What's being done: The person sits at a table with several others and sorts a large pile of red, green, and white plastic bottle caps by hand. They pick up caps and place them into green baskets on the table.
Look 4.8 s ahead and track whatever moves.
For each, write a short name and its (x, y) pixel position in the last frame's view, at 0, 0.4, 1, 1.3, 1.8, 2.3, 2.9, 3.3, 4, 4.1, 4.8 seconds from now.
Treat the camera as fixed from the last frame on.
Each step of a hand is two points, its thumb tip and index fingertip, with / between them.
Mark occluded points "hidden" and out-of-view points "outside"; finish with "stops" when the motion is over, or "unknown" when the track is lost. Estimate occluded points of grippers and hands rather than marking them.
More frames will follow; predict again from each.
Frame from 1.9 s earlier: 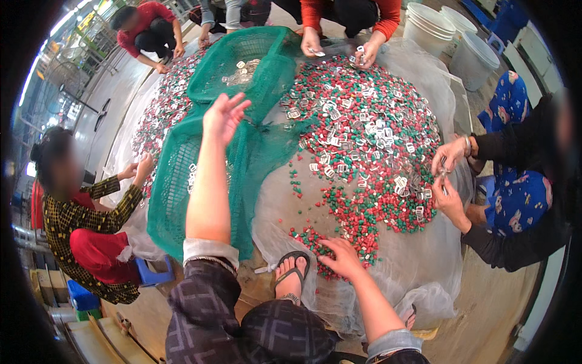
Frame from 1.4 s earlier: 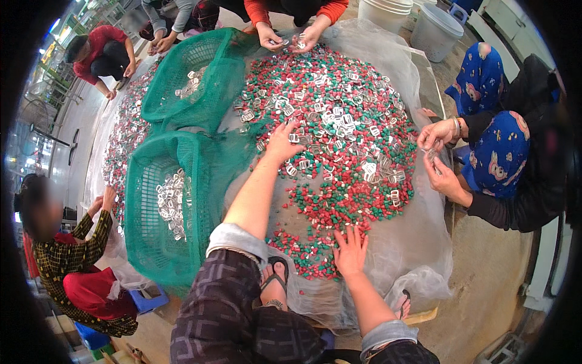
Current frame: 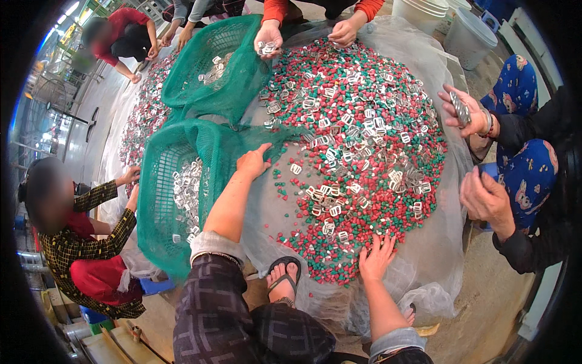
left hand: (265, 166)/(266, 146) (265, 170)/(264, 162) (338, 152)/(338, 127) (351, 231)/(366, 211) (313, 215)/(323, 202) (339, 239)/(345, 230) (335, 236)/(334, 230) (327, 227)/(327, 238) (330, 233)/(327, 223) (327, 229)/(322, 224) (325, 230)/(325, 224)
right hand: (365, 250)/(376, 236) (366, 249)/(377, 236) (365, 250)/(375, 237) (371, 249)/(381, 238) (381, 246)/(389, 240) (372, 240)/(378, 241) (364, 234)/(365, 229) (327, 239)/(328, 238) (342, 243)/(346, 236) (336, 247)/(343, 237) (341, 246)/(349, 244)

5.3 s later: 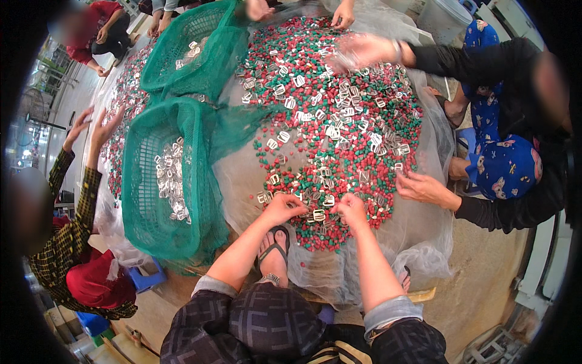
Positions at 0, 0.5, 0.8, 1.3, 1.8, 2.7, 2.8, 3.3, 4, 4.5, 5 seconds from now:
bunch of silver metal buckles: (293, 206) (293, 205) (294, 204) (216, 180) (211, 175) (272, 180) (278, 185) (301, 203) (293, 205) (306, 208) (294, 202)
bunch of silver metal buckles: (333, 206) (364, 206) (356, 211) (352, 215) (355, 216) (360, 213) (357, 213) hidden hidden (319, 212) (314, 200)
left hand: (308, 210)/(305, 209) (320, 223)/(315, 214) (304, 209)/(298, 207) (213, 180)/(207, 181) (209, 168)/(203, 169) (251, 150)/(286, 158) (260, 156)/(292, 165) (307, 206)/(303, 202) (294, 207)/(287, 208) (303, 208)/(300, 208) (306, 206)/(303, 200)
right hand: (341, 207)/(343, 205) (381, 190)/(357, 191) (369, 192)/(346, 197) (361, 193)/(341, 199) (363, 194)/(345, 199) (372, 190)/(350, 194) (375, 188)/(347, 192) (344, 203)/(345, 204) (331, 217)/(336, 212) (314, 205)/(312, 205) (317, 199)/(319, 199)

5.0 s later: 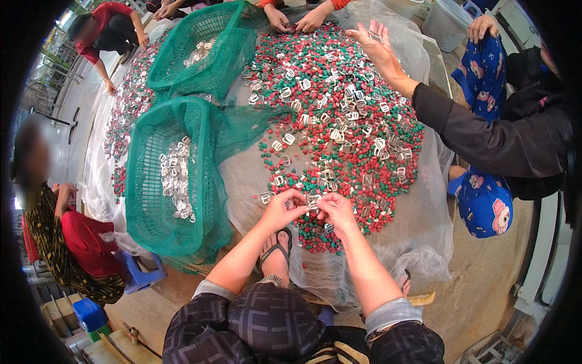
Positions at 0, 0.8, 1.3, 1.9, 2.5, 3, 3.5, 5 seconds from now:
bunch of silver metal buckles: (295, 204) (304, 205) (310, 206) (299, 210) (310, 209) (189, 165) hidden hidden
bunch of silver metal buckles: (315, 202) (350, 210) (347, 213) (329, 213) (321, 206) (330, 207) (303, 208) hidden
left hand: (307, 207)/(304, 202) (309, 216)/(310, 200) (308, 212)/(307, 203) (300, 198)/(309, 205) (313, 219)/(316, 210) (189, 166)/(180, 159) (298, 213)/(294, 198) (306, 199)/(303, 193)
right hand: (317, 201)/(320, 200) (350, 191)/(342, 190) (353, 189)/(338, 193) (340, 191)/(323, 193) (336, 194)/(321, 195) (340, 193)/(333, 201) (316, 196)/(305, 200) (338, 215)/(342, 205)

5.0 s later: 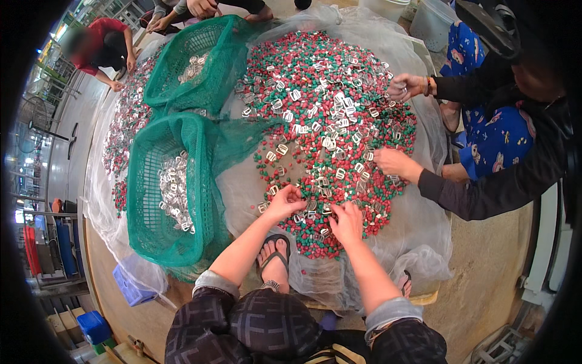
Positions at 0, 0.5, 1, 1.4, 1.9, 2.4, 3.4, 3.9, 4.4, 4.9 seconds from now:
bunch of silver metal buckles: hidden (340, 204) (345, 220) (346, 227) (338, 226) (342, 229) (351, 226) (362, 221) (336, 228) (328, 234)
left hand: (301, 204)/(298, 199) (308, 208)/(309, 195) (333, 217)/(334, 210) (317, 239)/(322, 230) (302, 226)/(302, 222) (309, 224)/(308, 222) (295, 217)/(294, 211) (297, 223)/(294, 218) (280, 210)/(275, 203) (276, 214)/(271, 203)
right hand: (334, 218)/(337, 208) (345, 203)/(345, 205) (350, 205)/(346, 210) (346, 222)/(350, 219) (339, 224)/(344, 224) (330, 223)/(332, 222) (340, 211)/(338, 217) (356, 203)/(350, 211) (327, 213)/(325, 220) (320, 214)/(315, 228)

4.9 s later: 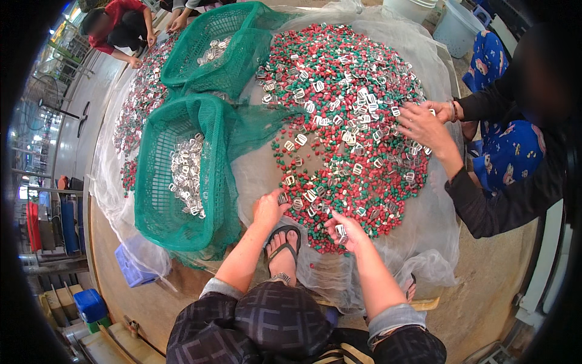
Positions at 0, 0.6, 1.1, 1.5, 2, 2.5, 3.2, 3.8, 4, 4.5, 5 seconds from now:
bunch of silver metal buckles: (341, 232) (340, 232) (340, 233) (344, 232) (349, 229) (369, 212) (357, 215) (347, 219) (346, 220) (345, 218) (327, 214)
bunch of silver metal buckles: hidden hidden hidden hidden (283, 178) (264, 190) (274, 194) (285, 198) (290, 202) (300, 206) (309, 208)
left hand: (291, 207)/(286, 196) (311, 202)/(307, 191) (326, 215)/(323, 210) (295, 167)/(293, 160) (288, 179)/(284, 174) (269, 180)/(265, 181) (283, 195)/(280, 193) (296, 205)/(292, 199) (297, 203)/(297, 196) (310, 210)/(309, 206) (320, 213)/(318, 208)
right hand: (335, 211)/(329, 225) (335, 216)/(331, 226) (339, 209)/(328, 219) (343, 209)/(335, 218) (343, 209)/(339, 217) (365, 209)/(368, 208) (357, 211)/(357, 213) (343, 216)/(342, 216) (343, 216)/(342, 216) (343, 214)/(341, 215) (326, 216)/(324, 218)

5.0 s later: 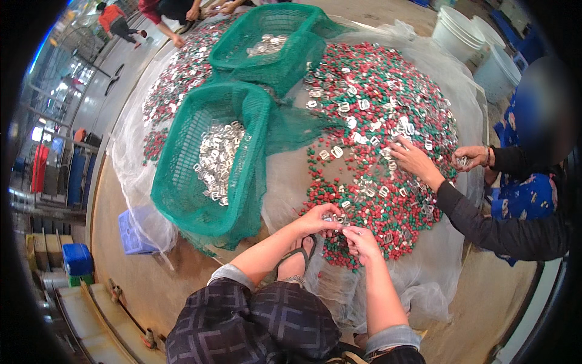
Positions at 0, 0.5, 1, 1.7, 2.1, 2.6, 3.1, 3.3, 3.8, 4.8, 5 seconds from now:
bunch of silver metal buckles: (346, 228) (365, 241) hidden hidden hidden hidden hidden hidden hidden hidden hidden
bunch of silver metal buckles: (331, 218) (298, 192) hidden hidden hidden hidden hidden hidden hidden hidden hidden
bunch of silver metal buckles: hidden hidden hidden (345, 209) (334, 207) (339, 220) (346, 206) (348, 203) (353, 195) (333, 214) (271, 168)
left hand: (341, 226)/(339, 220) (294, 189)/(293, 185) (322, 203)/(319, 193) (337, 226)/(338, 218) (335, 207)/(337, 210) (343, 227)/(339, 222) (344, 214)/(345, 205) (346, 212)/(347, 205) (353, 202)/(352, 193) (333, 209)/(330, 206) (270, 166)/(266, 164)
right hand: (345, 230)/(342, 231) (362, 220)/(355, 222) (359, 225)/(357, 226) (358, 227)/(358, 227) (364, 242)/(371, 230) (358, 247)/(365, 235) (353, 243)/(357, 240) (351, 240)/(355, 239) (355, 236)/(358, 237) (357, 225)/(353, 218) (381, 227)/(382, 225)

